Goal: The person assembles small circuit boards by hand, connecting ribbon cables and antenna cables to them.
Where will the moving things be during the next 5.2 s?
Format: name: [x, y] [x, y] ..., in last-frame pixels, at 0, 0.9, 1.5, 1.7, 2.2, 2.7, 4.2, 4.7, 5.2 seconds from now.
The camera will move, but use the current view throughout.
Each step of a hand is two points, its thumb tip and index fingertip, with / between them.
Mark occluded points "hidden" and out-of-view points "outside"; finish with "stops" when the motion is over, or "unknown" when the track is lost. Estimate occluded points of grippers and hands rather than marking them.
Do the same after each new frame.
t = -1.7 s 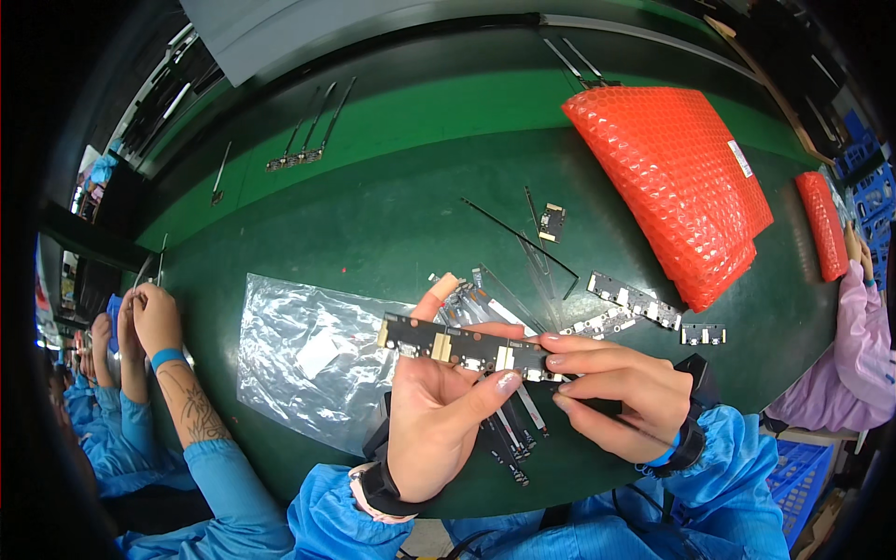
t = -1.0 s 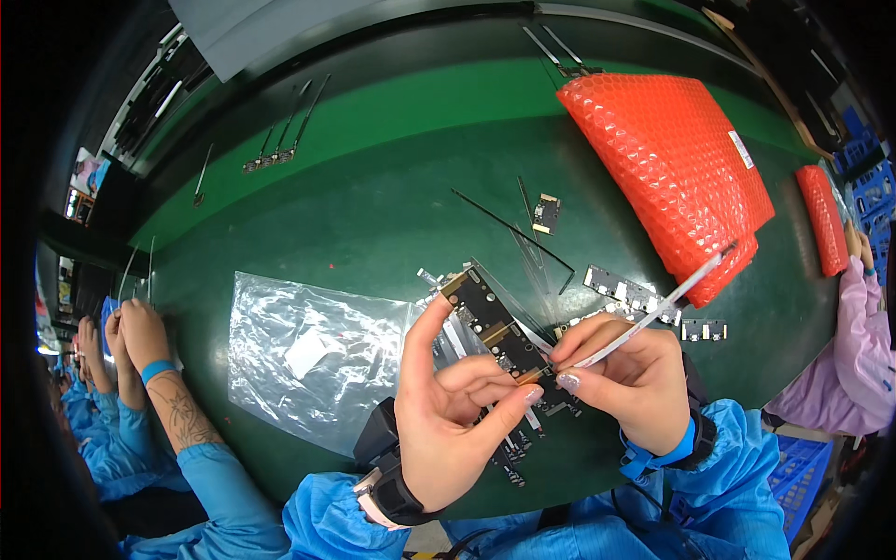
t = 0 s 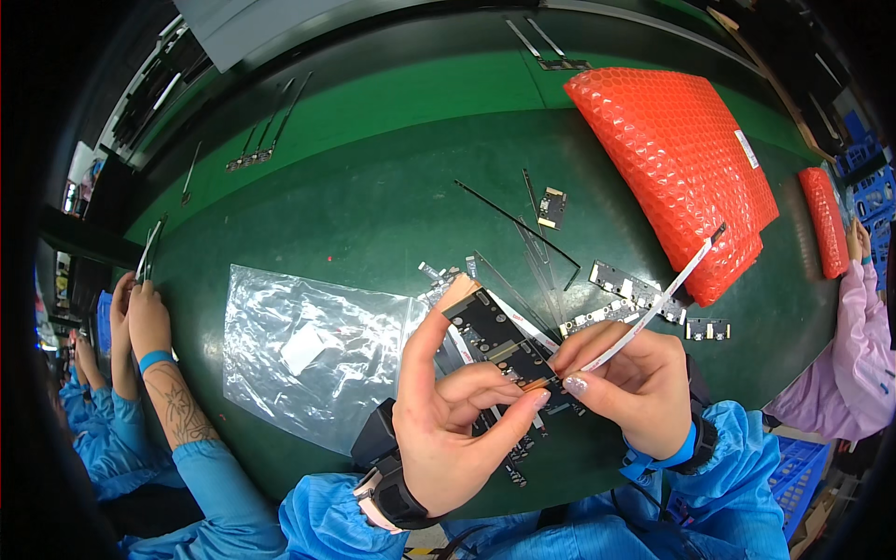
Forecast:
black circuit board strip: [510, 353] [506, 373] [505, 368] [505, 372] [512, 380] [400, 351] [417, 456] [483, 413] [528, 371]
flat ribbon cable: [651, 312] [639, 292] [636, 289] [625, 292] [632, 287] [547, 318] outside [556, 510] [618, 412]
flat ribbon cable: hidden hidden hidden hidden hidden hidden [527, 329] [546, 315] [746, 289]
left hand: [520, 404]/[418, 302] [521, 403]/[430, 309] [524, 401]/[430, 303] [524, 402]/[434, 305] [534, 406]/[448, 315] [415, 375]/[324, 270] [376, 479]/[384, 265] [459, 452]/[448, 274] [526, 394]/[467, 288]
right hand: [573, 385]/[564, 367] [549, 389]/[559, 379] [556, 389]/[553, 376] [556, 393]/[553, 380] [553, 394]/[566, 383] [604, 351]/[588, 323] [576, 371]/[590, 355] [620, 400]/[617, 383] [634, 336]/[633, 316]

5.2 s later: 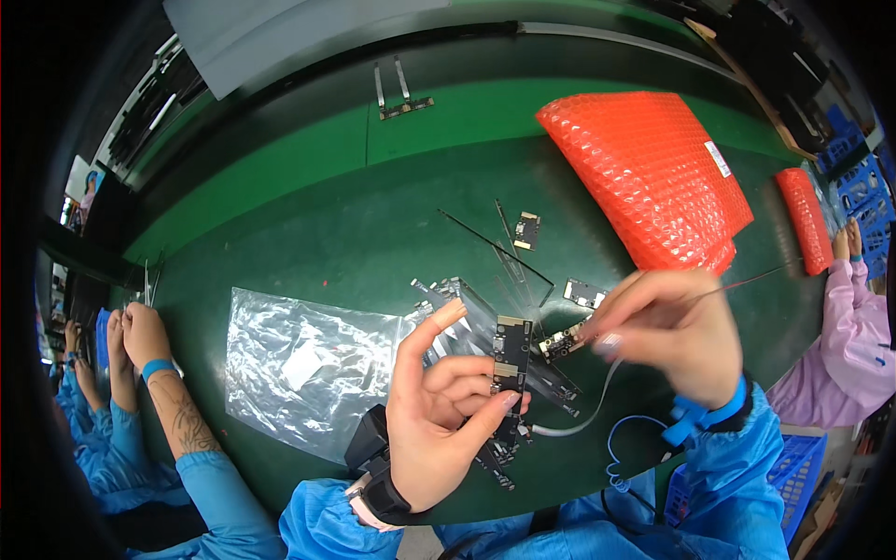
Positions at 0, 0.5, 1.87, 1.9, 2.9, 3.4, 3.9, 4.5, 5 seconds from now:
black circuit board strip: [510, 378] [519, 387] [520, 399] [520, 399] [526, 408] [530, 410] [530, 414] [517, 420] [512, 403]
flat ribbon cable: [707, 293] [601, 369] [630, 377] [630, 377] [645, 385] [649, 387] [650, 395] [641, 401] [624, 380]
left hand: [509, 399]/[453, 306] [518, 412]/[456, 322] [529, 423]/[505, 363] [529, 423]/[506, 362] [533, 429]/[518, 374] [534, 431]/[521, 381] [531, 431]/[520, 390] [521, 435]/[498, 381] [503, 410]/[471, 332]
right hand: [604, 342]/[601, 324] [553, 406]/[544, 380] [547, 414]/[553, 390] [546, 415]/[552, 391] [550, 420]/[550, 405] [550, 420]/[552, 402] [553, 432]/[560, 413] [538, 434]/[548, 423] [558, 431]/[556, 421]

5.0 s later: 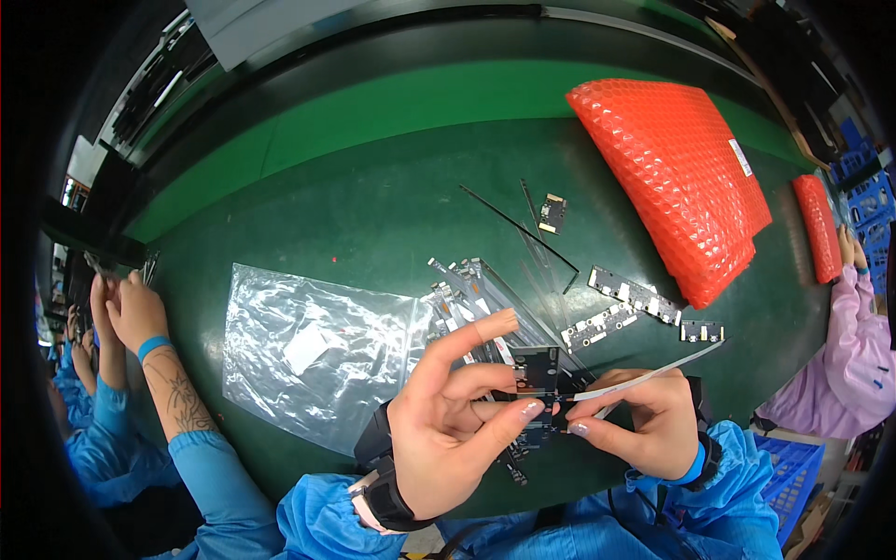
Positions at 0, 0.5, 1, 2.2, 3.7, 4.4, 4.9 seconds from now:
black circuit board strip: [536, 396] [588, 480] [567, 492] [532, 406] [513, 391] stops
flat ribbon cable: hidden hidden hidden [585, 451] [586, 422] [565, 415] [567, 424]
flat ribbon cable: [648, 375] hidden hidden [597, 419] [587, 374] [558, 388] [561, 396]
flat ribbon cable: hidden hidden hidden [641, 310] [605, 358] [605, 375] [605, 377]
left hand: [526, 404]/[494, 318] [572, 506]/[611, 431] [556, 505]/[590, 454] [531, 402]/[550, 389] [506, 377]/[475, 302] [519, 382]/[497, 323] [521, 384]/[497, 330]
right hand: [578, 426]/[576, 415] [683, 497]/[672, 481] [591, 409]/[601, 389] [576, 389]/[568, 372] [628, 365]/[619, 352] [595, 382]/[601, 375] [594, 381]/[602, 374]

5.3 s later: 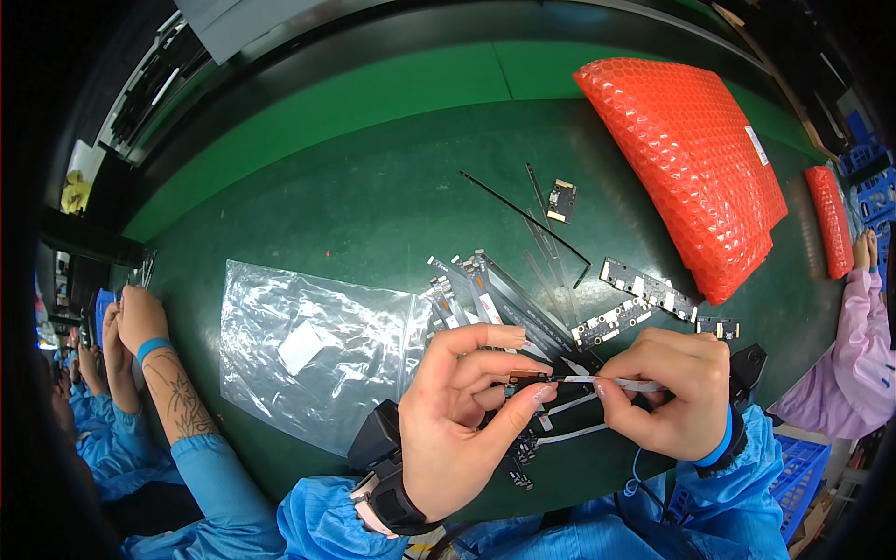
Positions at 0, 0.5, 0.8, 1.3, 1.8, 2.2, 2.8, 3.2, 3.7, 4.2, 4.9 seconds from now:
black circuit board strip: [525, 399] [526, 400] [527, 417] [536, 436] [548, 434] [547, 439] [552, 438] [562, 422] stops
flat ribbon cable: [619, 384] [622, 393] [616, 405] [654, 341] hidden hidden hidden [629, 416] [629, 417] [648, 401] [671, 379]
left hand: [529, 389]/[504, 331] [531, 396]/[497, 337] [538, 417]/[482, 359] [556, 440]/[517, 389] [562, 441]/[525, 392] [564, 445]/[524, 399] [559, 449]/[519, 415] [554, 429]/[513, 391] [554, 439]/[560, 406] [560, 442]/[499, 345] [545, 435]/[489, 379]
right hand: [610, 387]/[617, 383] [611, 395]/[617, 390] [610, 407]/[615, 400] [588, 418]/[585, 389] [588, 426]/[594, 413] [587, 430]/[599, 421] [589, 439]/[597, 431] [600, 426]/[608, 418] [598, 425]/[607, 407] [602, 432]/[595, 413] [592, 425]/[596, 419]

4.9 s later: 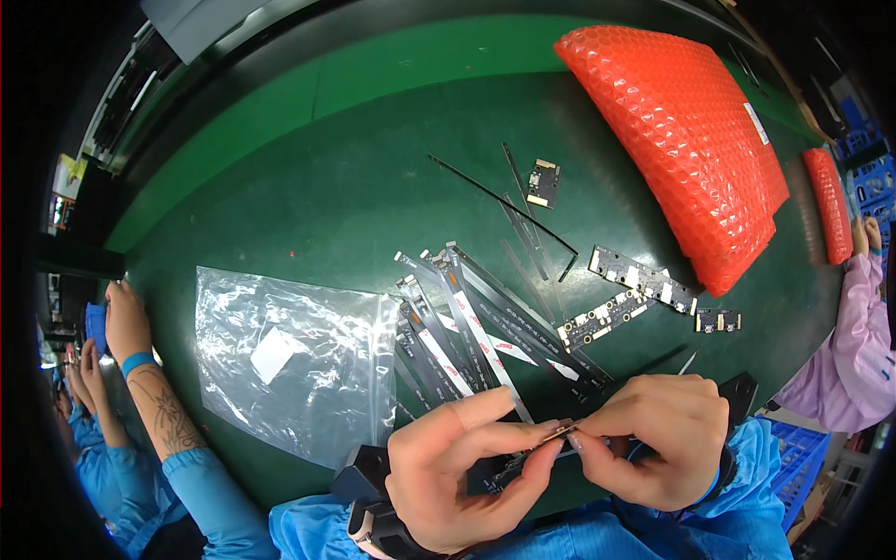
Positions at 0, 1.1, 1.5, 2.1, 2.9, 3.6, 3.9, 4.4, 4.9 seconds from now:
black circuit board strip: [546, 440] [545, 436] [548, 436] [548, 440] [574, 397] [574, 367] [545, 357] [490, 358] [496, 170]
flat ribbon cable: hidden hidden hidden hidden [617, 437] [493, 230] [470, 257] [393, 257] [409, 100]
flat ribbon cable: hidden hidden hidden hidden [627, 397] [598, 83] [556, 242] [477, 234] [494, 51]
flat ribbon cable: [669, 385] [646, 398] [649, 397] [650, 387] [714, 284] [760, 146] [631, 251] [566, 221] [559, 14]
left hand: [530, 445]/[461, 393] [529, 450]/[446, 390] [530, 449]/[452, 398] [541, 446]/[485, 393] [553, 435]/[550, 357] [436, 468]/[261, 274] [420, 387]/[383, 253] [443, 387]/[339, 253] [231, 340]/[210, 241]
right hand: [581, 435]/[585, 430] [583, 437]/[586, 423] [583, 435]/[590, 425] [584, 440]/[588, 426] [617, 366]/[624, 352] [652, 373]/[621, 376] [612, 365]/[585, 368] [578, 352]/[563, 333] [611, 130]/[585, 121]

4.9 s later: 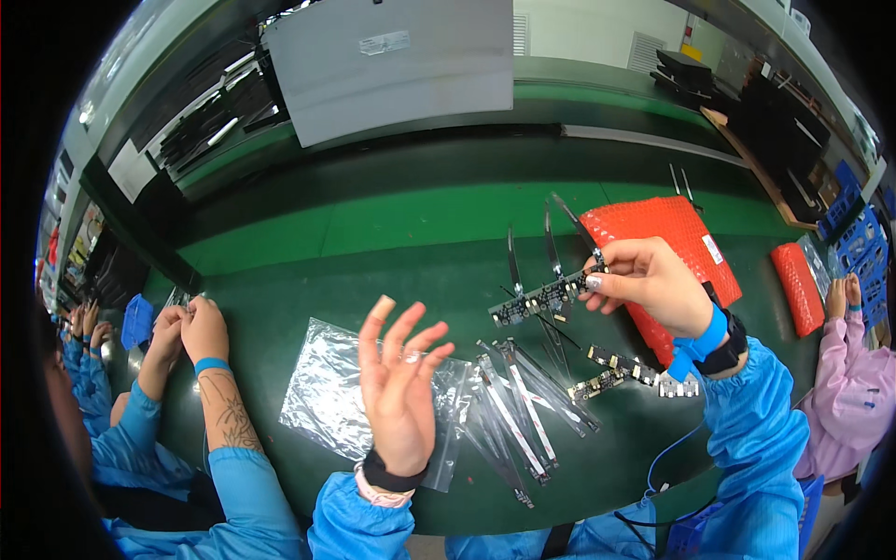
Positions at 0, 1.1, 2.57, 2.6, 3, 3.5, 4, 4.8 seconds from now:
black circuit board strip: [546, 297] [508, 384] [481, 192] [478, 200] [468, 317] [459, 319] [469, 299] [451, 324]
flat ribbon cable: [512, 260] [440, 305] [470, 169] [463, 187] [419, 298] [405, 298] [359, 304] [408, 306]
flat ribbon cable: [550, 244] [495, 314] [495, 172] [486, 188] [446, 280] [425, 284] [450, 272] [419, 306]
flat ribbon cable: [578, 227] [529, 299] [513, 164] [512, 188] [471, 256] [452, 264] [491, 264] [446, 293]
left hand: [411, 351]/[387, 301] [454, 389]/[431, 312] [432, 352]/[417, 310] [429, 350]/[414, 311] [429, 343]/[409, 309] [416, 345]/[395, 311] [386, 338]/[375, 314] [426, 344]/[414, 322]
right hand: [594, 280]/[585, 276] [555, 378]/[545, 368] [514, 193]/[505, 194] [512, 201]/[504, 203] [502, 288]/[493, 293] [446, 321]/[439, 321] [455, 300]/[449, 299] [455, 315]/[447, 320]

